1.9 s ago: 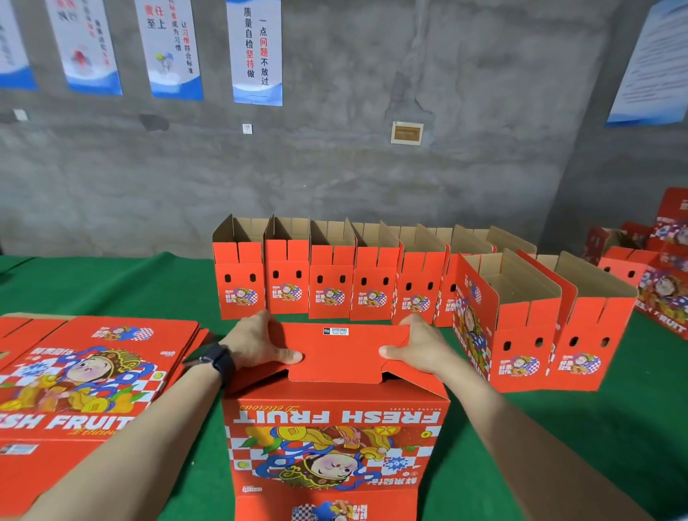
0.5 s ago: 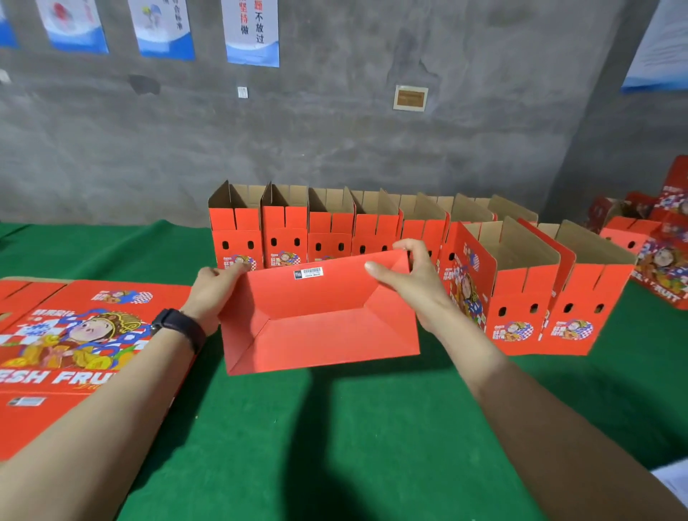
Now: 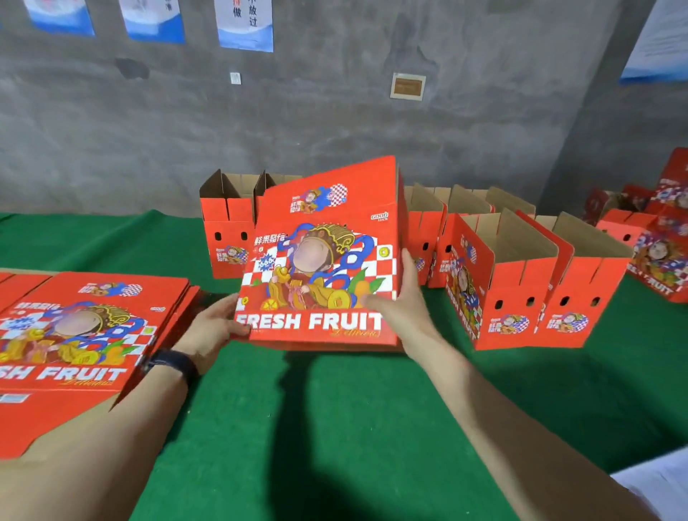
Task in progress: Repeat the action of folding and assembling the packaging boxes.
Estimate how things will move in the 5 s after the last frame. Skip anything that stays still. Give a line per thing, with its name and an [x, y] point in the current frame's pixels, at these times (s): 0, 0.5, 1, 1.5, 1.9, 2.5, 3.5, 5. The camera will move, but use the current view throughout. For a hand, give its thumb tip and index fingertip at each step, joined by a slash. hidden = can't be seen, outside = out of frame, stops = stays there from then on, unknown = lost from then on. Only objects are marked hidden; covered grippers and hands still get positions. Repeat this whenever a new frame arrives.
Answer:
red fresh fruit cardboard box: [325, 263] [331, 306] [319, 337] [361, 312] [449, 316] [479, 284] [479, 277] [474, 280]
red fresh fruit cardboard box: [70, 342] [70, 342] [70, 342] [70, 342] [70, 342] [70, 342] [70, 342] [34, 300]
left hand: [250, 330]/[254, 297] [285, 274]/[313, 302] [296, 310]/[294, 297] [303, 310]/[324, 272] [405, 311]/[413, 265] [454, 291]/[466, 249] [446, 311]/[449, 294] [50, 304]/[48, 276]
right hand: [359, 297]/[401, 248] [332, 372]/[359, 317] [341, 419]/[319, 384] [360, 417]/[336, 372] [443, 390]/[418, 349] [477, 348]/[450, 314] [475, 322]/[479, 311] [174, 284]/[181, 291]

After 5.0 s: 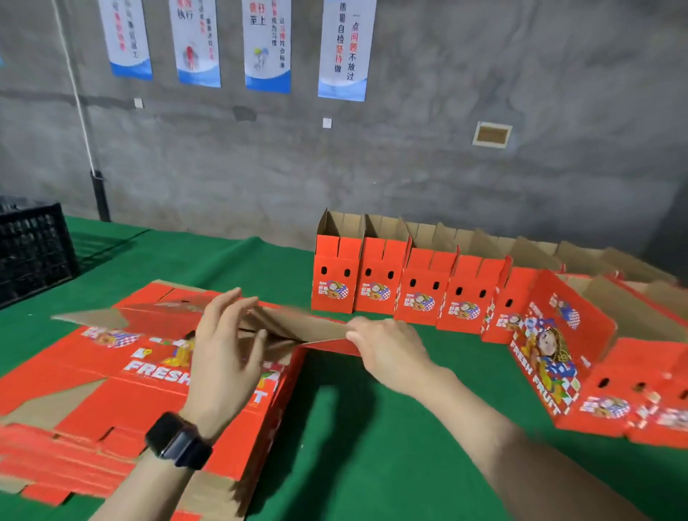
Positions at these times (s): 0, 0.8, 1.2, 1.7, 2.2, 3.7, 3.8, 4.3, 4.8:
red fresh fruit cardboard box: [231, 322] [422, 340] [441, 389] [436, 401] [447, 395] [452, 415] stops
left hand: [258, 331]/[256, 305] [451, 285]/[449, 272] [482, 324]/[483, 302] [474, 313]/[447, 318] [378, 298]/[380, 298] [368, 343]/[378, 350] [366, 344]/[377, 348] [372, 356]/[381, 309] [405, 341]/[410, 330]
right hand: [348, 326]/[346, 330] [583, 298]/[596, 254] [507, 350]/[507, 339] [497, 373]/[493, 362] [568, 353]/[540, 363] [544, 375]/[548, 356] [544, 378]/[547, 358] [547, 390]/[544, 370] [541, 399]/[543, 380]

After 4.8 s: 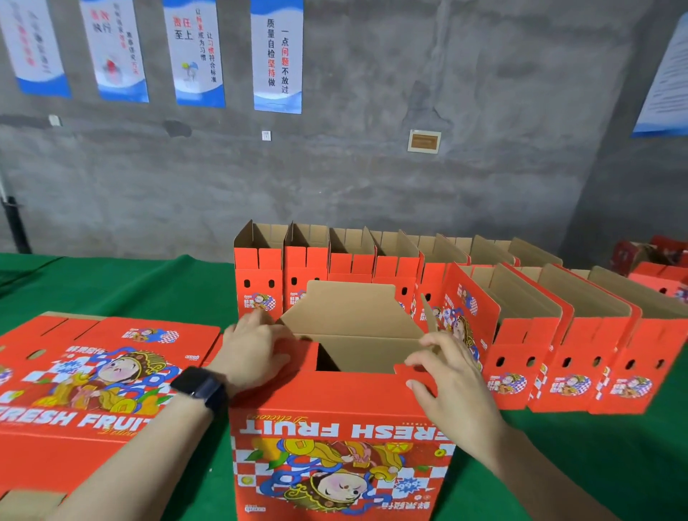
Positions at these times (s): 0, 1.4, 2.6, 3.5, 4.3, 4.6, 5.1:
red fresh fruit cardboard box: [342, 419] [345, 430] [334, 379] [377, 368] [395, 384] [440, 358] [464, 337]
left hand: [287, 348]/[295, 337] [312, 365]/[296, 331] [264, 334]/[262, 342] [330, 348]/[347, 369] [357, 361]/[367, 350] [404, 352]/[410, 326] [437, 341]/[455, 311]
right hand: [411, 387]/[410, 369] [375, 374]/[391, 333] [418, 386]/[408, 372] [386, 430]/[402, 413] [389, 484]/[365, 429] [434, 451]/[413, 404] [470, 410]/[448, 367]

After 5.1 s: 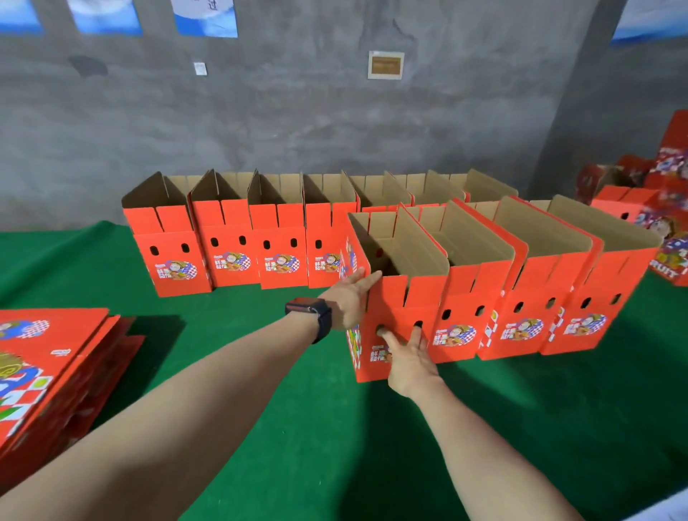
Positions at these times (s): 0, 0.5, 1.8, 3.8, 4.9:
red fresh fruit cardboard box: [32, 376] [32, 376] outside [235, 361] [247, 374]
left hand: [354, 303]/[377, 266] [346, 311]/[378, 265] outside [114, 253]/[135, 275] outside/[64, 347]
right hand: [400, 372]/[379, 327] [398, 357]/[378, 318] outside [123, 322]/[118, 277] [262, 274]/[272, 263]

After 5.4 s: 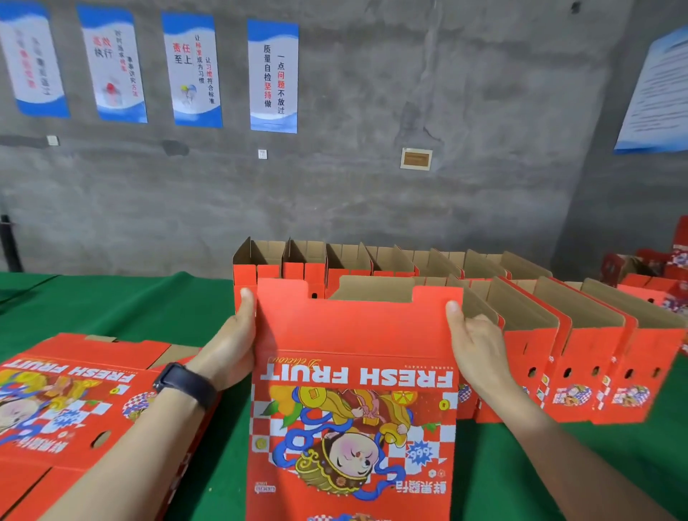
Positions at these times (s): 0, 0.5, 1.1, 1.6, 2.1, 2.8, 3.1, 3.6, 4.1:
red fresh fruit cardboard box: [355, 403] [364, 425] [335, 423] [330, 421] [336, 429] [339, 450] [339, 456] stops
left hand: [250, 288]/[290, 309] [290, 362]/[294, 351] [263, 372]/[283, 354] [286, 356]/[299, 343] [278, 359]/[301, 320] [286, 369]/[290, 350] [281, 359]/[301, 363] [313, 390]/[298, 355] [312, 383]/[297, 362]
right hand: [450, 305]/[453, 354] [438, 368]/[459, 346] [417, 369]/[396, 323] [413, 373]/[420, 318] [427, 380]/[400, 339] [419, 353]/[408, 372] [381, 364]/[390, 338] [376, 375]/[389, 350] [376, 374]/[388, 351]

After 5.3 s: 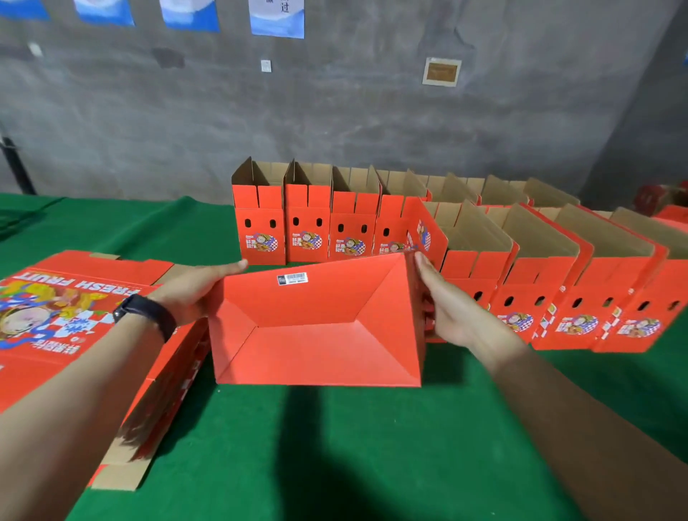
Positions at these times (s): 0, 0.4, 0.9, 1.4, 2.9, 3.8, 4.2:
red fresh fruit cardboard box: [317, 320] [341, 307] [338, 283] [360, 312] [411, 267] [416, 259] [416, 257]
left hand: [251, 267]/[248, 280] [252, 319]/[251, 300] [282, 301]/[290, 299] [321, 264]/[328, 280] [396, 261]/[408, 239] [399, 248]/[396, 247] [393, 246]/[401, 210]
right hand: [411, 251]/[406, 259] [390, 258]/[413, 261] [356, 325]/[387, 238] [362, 389]/[346, 336] [417, 331]/[390, 295] [416, 318]/[395, 285] [410, 324]/[397, 284]

